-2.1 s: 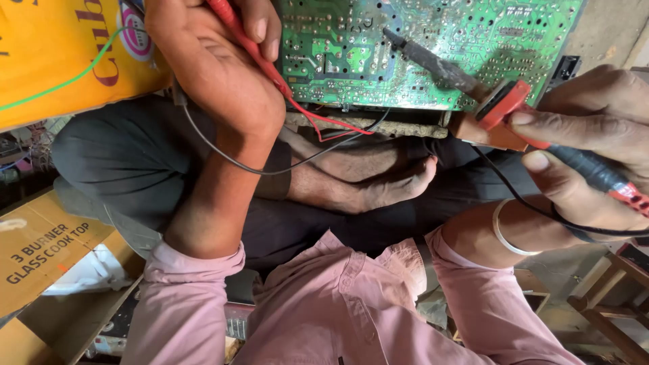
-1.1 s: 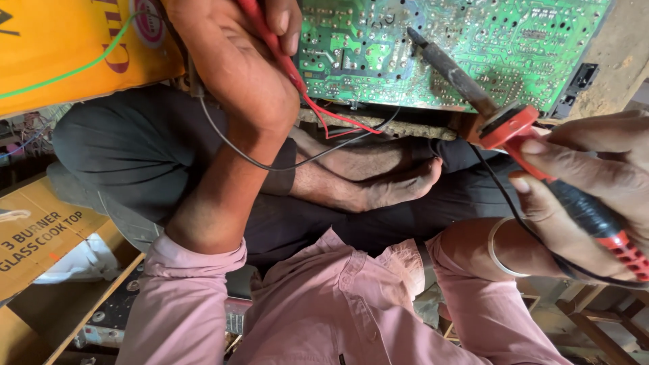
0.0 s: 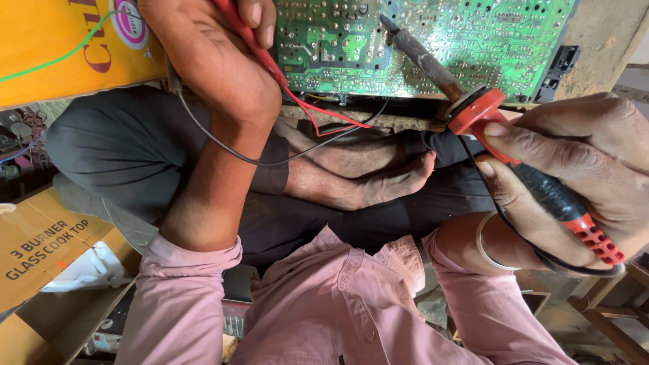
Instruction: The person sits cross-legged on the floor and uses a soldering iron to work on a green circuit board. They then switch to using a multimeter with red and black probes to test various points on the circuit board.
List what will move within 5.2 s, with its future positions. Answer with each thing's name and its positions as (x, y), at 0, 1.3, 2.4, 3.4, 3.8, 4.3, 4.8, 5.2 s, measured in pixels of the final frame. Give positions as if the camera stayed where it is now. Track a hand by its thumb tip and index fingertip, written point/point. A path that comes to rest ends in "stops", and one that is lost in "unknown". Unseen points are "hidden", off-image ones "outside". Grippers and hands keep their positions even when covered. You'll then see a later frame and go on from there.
red and black soldering iron: (477, 112) (504, 109) (492, 107) (490, 98) (484, 94) (497, 108) (510, 98) (517, 103)
red multimeter probe: (246, 33) (239, 17) (239, 19) (237, 22) (230, 10) (232, 9) (234, 13) (243, 22)
left hand: outside/(227, 12) outside/(240, 6) outside outside outside outside outside outside/(246, 14)
right hand: (493, 166)/(495, 128) (503, 161)/(514, 117) (495, 156)/(508, 114) (502, 146)/(523, 109) (494, 142)/(514, 102) (505, 156)/(518, 114) (529, 150)/(544, 111) (523, 155)/(539, 115)

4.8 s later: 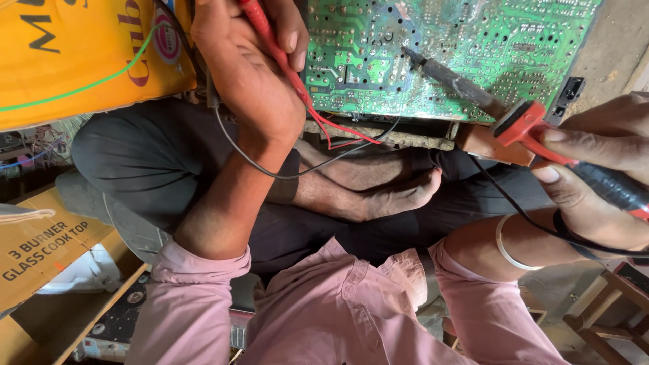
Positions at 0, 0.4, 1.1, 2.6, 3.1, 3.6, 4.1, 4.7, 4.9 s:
red and black soldering iron: (520, 123) (528, 128) (511, 130) (490, 127) (502, 118) (513, 100) (513, 121) (485, 124) (495, 119)
red multimeter probe: (268, 36) (275, 45) (269, 46) (269, 47) stops
left hand: outside/(264, 23) outside/(277, 37) outside/(261, 27) outside/(257, 22) outside/(255, 22) outside/(261, 26) (201, 3)/(267, 34) stops
right hand: (539, 172)/(554, 136) (533, 176)/(549, 139) (518, 178)/(525, 138) (497, 174)/(512, 140) (501, 164)/(525, 127) (522, 145)/(546, 117) (515, 173)/(533, 141) (487, 166)/(504, 130) (509, 166)/(528, 133)

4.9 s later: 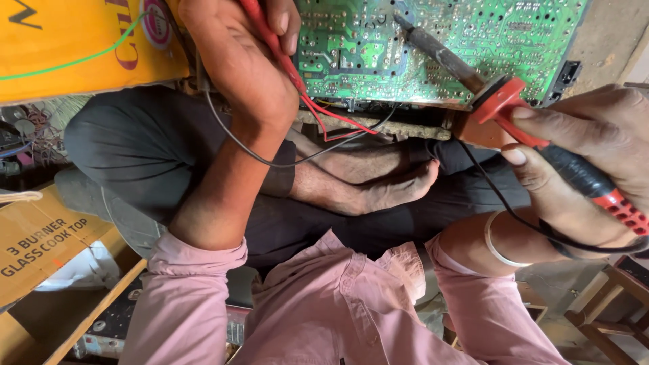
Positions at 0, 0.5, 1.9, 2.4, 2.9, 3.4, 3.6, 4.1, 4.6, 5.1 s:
red and black soldering iron: (498, 101) (539, 124) (539, 121) (539, 120) (537, 122) (511, 133) (515, 120) (483, 131) (487, 124) (481, 133)
red multimeter probe: (267, 32) (267, 32) (271, 39) (270, 39) (272, 40) (271, 40) (267, 32) (258, 16) (269, 31) (269, 36)
left hand: outside/(261, 12) outside/(262, 12) outside/(269, 22) outside/(269, 21) outside/(268, 22) outside/(265, 22) outside/(255, 9) outside outside/(269, 10) outside/(268, 18)
right hand: (512, 150)/(533, 115) (560, 164)/(576, 148) (567, 161)/(576, 143) (574, 162)/(578, 146) (567, 164)/(574, 147) (535, 182)/(528, 146) (535, 160)/(545, 127) (504, 169)/(520, 133) (513, 159)/(524, 135) (511, 171)/(516, 143)

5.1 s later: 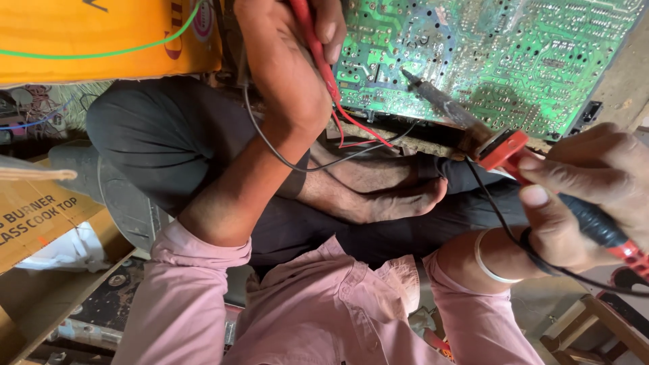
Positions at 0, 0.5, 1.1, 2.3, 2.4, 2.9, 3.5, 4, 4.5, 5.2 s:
red and black soldering iron: (502, 150) (495, 152) (502, 141) (505, 135) (502, 134) (491, 140) (486, 138) outside outside (531, 95)
red multimeter probe: (310, 38) (307, 43) (306, 39) (309, 25) (308, 24) (313, 32) (312, 33) outside (287, 0) (301, 11)
left hand: outside/(311, 20) outside/(299, 18) outside/(298, 12) outside/(323, 0) outside/(326, 2) outside/(321, 16) outside/(313, 13) outside outside outside
right hand: (528, 189)/(536, 163) (508, 194)/(519, 168) (513, 181)/(532, 153) (523, 174)/(556, 139) (518, 173)/(551, 140) (493, 194)/(521, 156) (504, 185)/(524, 162) outside outside (619, 97)/(576, 117)

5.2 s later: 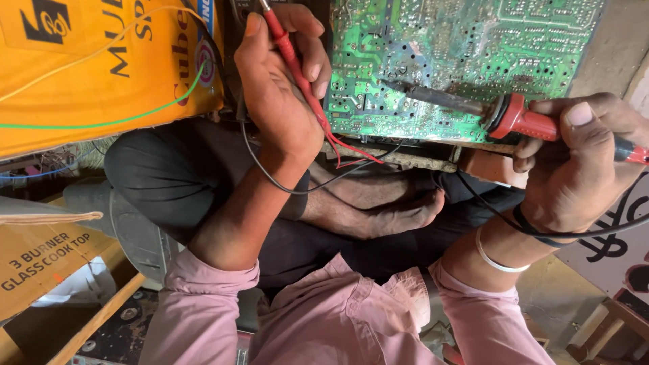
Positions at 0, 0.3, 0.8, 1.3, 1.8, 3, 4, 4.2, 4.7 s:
red and black soldering iron: (506, 116) (502, 116) (503, 114) (504, 112) (506, 111) (508, 119) (496, 128) (493, 130) (561, 141)
red multimeter probe: (292, 61) (294, 62) (294, 63) (293, 64) (295, 64) (297, 70) (296, 79) stops
left hand: (245, 23)/(314, 42) (247, 24)/(318, 43) (249, 28)/(318, 46) (246, 31)/(315, 49) (246, 32)/(306, 46) (249, 32)/(312, 53) (240, 36)/(285, 58) (242, 38)/(284, 54) (246, 49)/(306, 59)
right hand: (582, 115)/(548, 134) (577, 113)/(542, 131) (577, 108)/(543, 133) (579, 109)/(544, 128) (577, 110)/(545, 131) (576, 124)/(550, 138) (562, 132)/(537, 146) (553, 133)/(533, 146) (632, 157)/(598, 160)

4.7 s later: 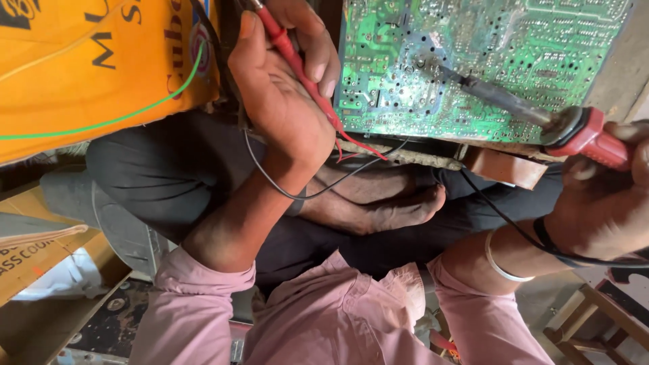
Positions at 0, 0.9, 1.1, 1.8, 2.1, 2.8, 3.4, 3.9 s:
red and black soldering iron: (575, 132) (524, 119) (524, 121) (516, 128) (513, 127) (514, 129) (493, 147) (493, 149)
red multimeter probe: (294, 61) (294, 56) (294, 56) (292, 57) (289, 56) (291, 53) stops
right hand: outside/(614, 153) (594, 128)/(571, 140) (595, 132)/(570, 141) (578, 143)/(563, 135) (571, 143)/(555, 137) (564, 151)/(558, 141) (509, 186)/(526, 159) (498, 190)/(516, 162)

